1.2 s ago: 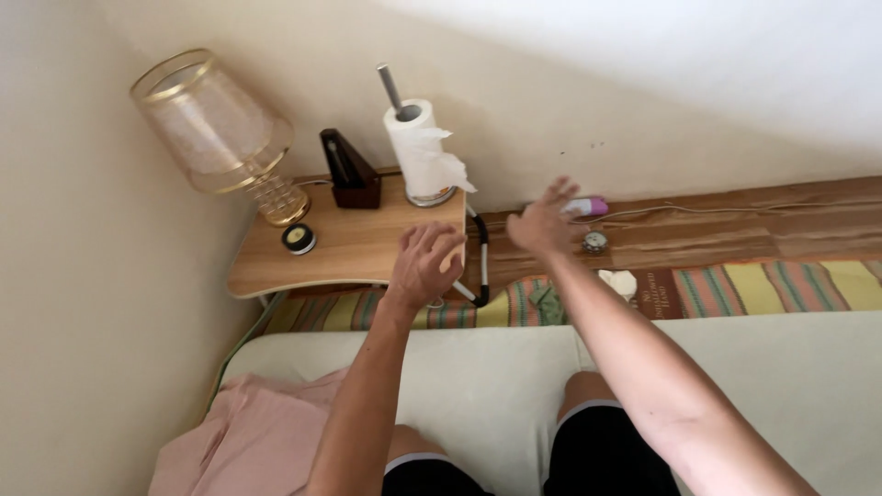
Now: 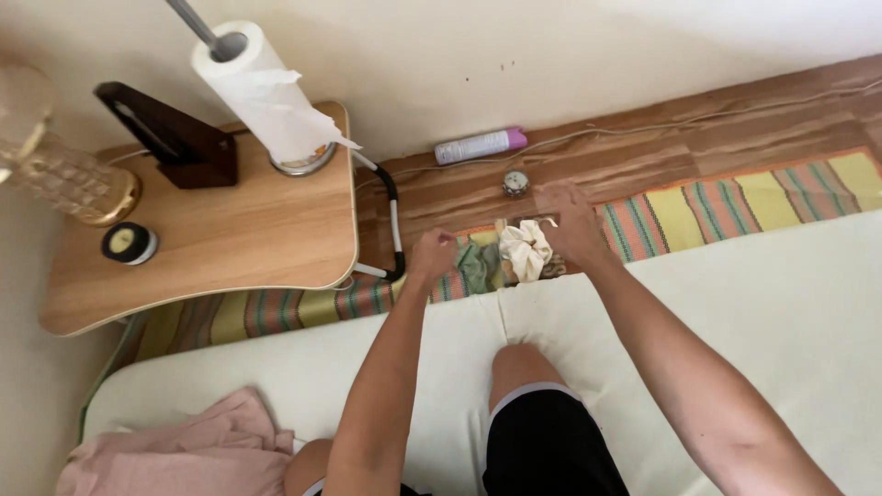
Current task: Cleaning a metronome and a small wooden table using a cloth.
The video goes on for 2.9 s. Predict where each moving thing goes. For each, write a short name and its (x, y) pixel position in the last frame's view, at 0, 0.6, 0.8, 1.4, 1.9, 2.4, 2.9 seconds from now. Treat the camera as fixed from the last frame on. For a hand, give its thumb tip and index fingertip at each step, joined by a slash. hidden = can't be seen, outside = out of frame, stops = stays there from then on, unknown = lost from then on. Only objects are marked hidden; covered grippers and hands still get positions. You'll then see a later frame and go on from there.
small round jar with speckled white top: (515, 183) (515, 183) (515, 183) (503, 199) (498, 195) (489, 196) (475, 170)
left hand: (453, 243)/(452, 238) (476, 219)/(475, 215) (502, 224)/(499, 212) (499, 224)/(485, 200) (498, 212)/(488, 197) (491, 218)/(483, 200) (474, 188)/(465, 178)
right hand: (543, 225)/(547, 190) (519, 211)/(529, 176) (520, 212)/(534, 172) (504, 216)/(514, 191) (505, 214)/(500, 189) (491, 213)/(496, 185) (476, 189)/(481, 157)

